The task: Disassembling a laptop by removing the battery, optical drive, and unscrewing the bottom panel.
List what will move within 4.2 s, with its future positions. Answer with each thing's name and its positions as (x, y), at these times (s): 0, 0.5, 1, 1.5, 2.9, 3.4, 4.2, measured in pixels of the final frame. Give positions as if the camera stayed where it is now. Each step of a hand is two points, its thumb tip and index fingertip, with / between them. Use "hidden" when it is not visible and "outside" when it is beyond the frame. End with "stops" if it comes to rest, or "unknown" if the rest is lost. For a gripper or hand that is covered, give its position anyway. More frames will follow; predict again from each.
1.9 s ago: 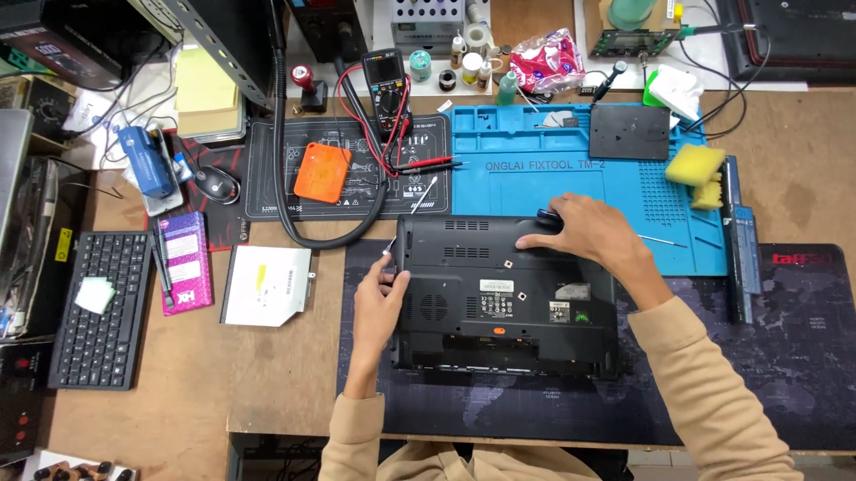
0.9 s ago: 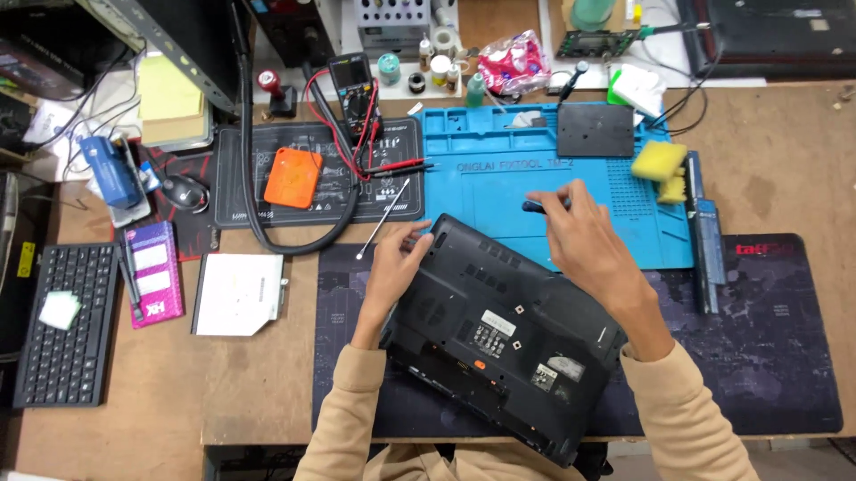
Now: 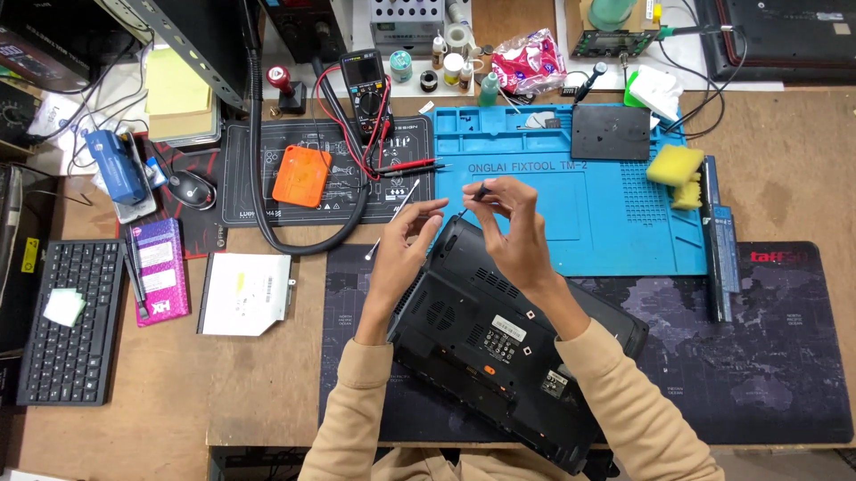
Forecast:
dark blue precision screwdriver: (476, 196) (450, 227) (456, 219) (453, 227) (449, 228) (446, 231) (455, 232)
left hand: (438, 218)/(447, 199) (431, 237)/(445, 210) (441, 235)/(458, 209) (449, 244)/(466, 225) (453, 244)/(474, 221) (453, 246)/(472, 228) (454, 244)/(476, 228)
right hand: (473, 203)/(492, 184) (445, 233)/(457, 214) (453, 226)/(466, 208) (442, 234)/(459, 218) (443, 235)/(457, 223) (443, 237)/(456, 225) (448, 237)/(463, 224)

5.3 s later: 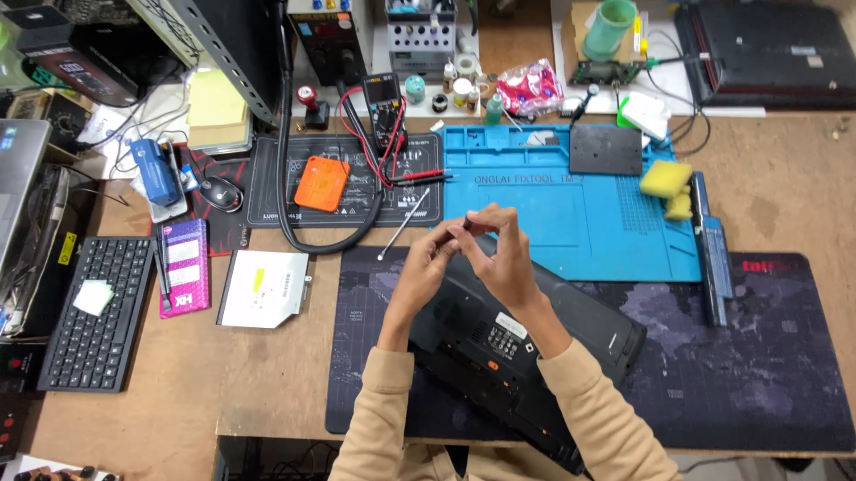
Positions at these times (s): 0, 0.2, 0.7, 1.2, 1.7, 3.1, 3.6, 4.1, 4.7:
dark blue precision screwdriver: (467, 223) (467, 222) (459, 225) (458, 226) (455, 231) (450, 216) (452, 217) (451, 220) (457, 203)
left hand: (460, 233)/(474, 215) (461, 235)/(475, 219) (457, 236)/(474, 232) (456, 241)/(474, 227) (454, 246)/(474, 235) (472, 234)/(462, 225) stops
right hand: (456, 226)/(472, 215) (458, 228)/(474, 216) (447, 225)/(464, 221) (447, 227)/(464, 223) (445, 232)/(459, 231) (452, 217)/(461, 211) (455, 214)/(459, 206) (456, 214)/(457, 205) (461, 212)/(461, 199)

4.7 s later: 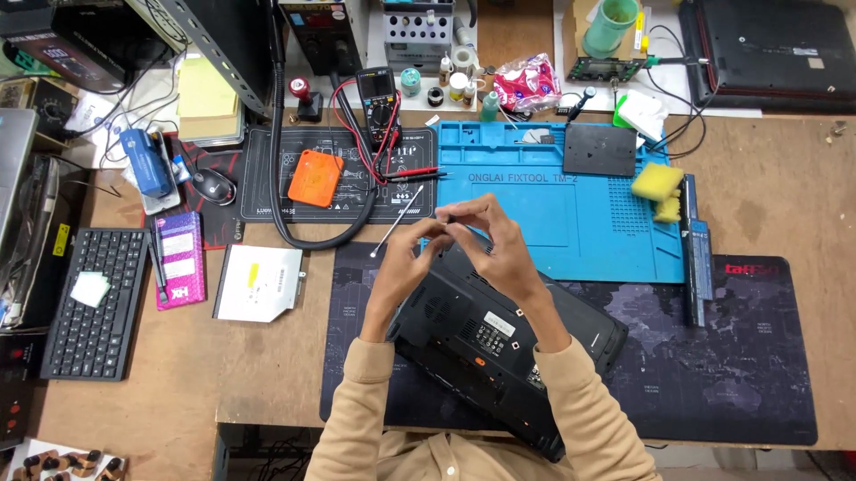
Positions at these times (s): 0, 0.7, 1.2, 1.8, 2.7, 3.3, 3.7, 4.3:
dark blue precision screwdriver: (447, 220) (446, 227) (467, 219) (494, 231) (490, 186) (484, 136) (500, 134) (612, 283)
left hand: (451, 238)/(458, 235) (456, 240)/(455, 236) (441, 258)/(443, 237) (476, 232)/(476, 237) (459, 216)/(464, 226) (489, 242)/(490, 241) (491, 244)/(491, 242) (492, 241)/(477, 233)
right hand: (450, 229)/(451, 217) (451, 231)/(451, 216) (474, 224)/(479, 197) (480, 234)/(479, 214) (476, 195)/(482, 197) (475, 139)/(478, 139) (490, 138)/(497, 156) (594, 291)/(598, 286)

